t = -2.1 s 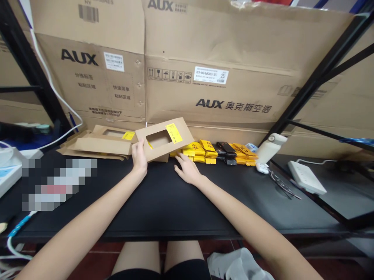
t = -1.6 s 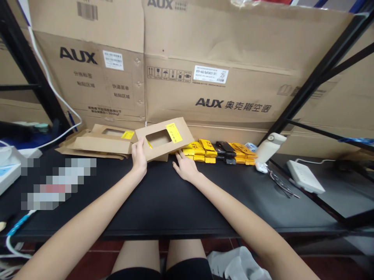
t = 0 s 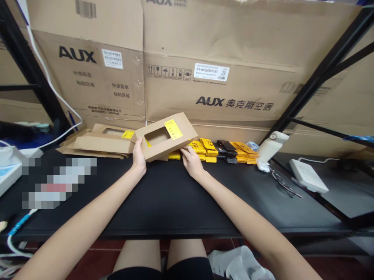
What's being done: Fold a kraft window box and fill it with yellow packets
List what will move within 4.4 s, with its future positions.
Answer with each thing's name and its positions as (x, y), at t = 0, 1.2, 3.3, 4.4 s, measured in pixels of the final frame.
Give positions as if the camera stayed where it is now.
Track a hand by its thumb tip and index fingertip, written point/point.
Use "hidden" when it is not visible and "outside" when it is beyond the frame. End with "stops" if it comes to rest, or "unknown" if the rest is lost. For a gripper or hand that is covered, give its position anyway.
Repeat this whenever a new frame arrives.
kraft window box with yellow label: (166, 137) (169, 136) (175, 144) (176, 147)
bunch of yellow packets: (185, 149) (206, 156) (217, 145) (211, 146)
left hand: (140, 137)/(146, 136) (141, 137)/(149, 135) (149, 139)/(154, 139) (152, 140)/(155, 139)
right hand: (183, 153)/(177, 149) (206, 142)/(207, 147) (223, 139)/(226, 144) (207, 143)/(209, 144)

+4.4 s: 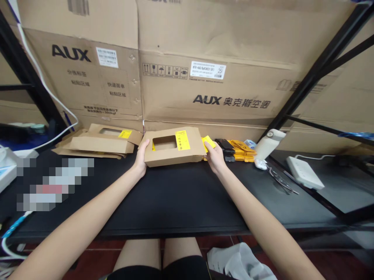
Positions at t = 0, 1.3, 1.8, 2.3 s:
right hand: (204, 141)/(206, 143) (201, 145)/(202, 142) (199, 148)/(197, 145) (197, 150)/(195, 146)

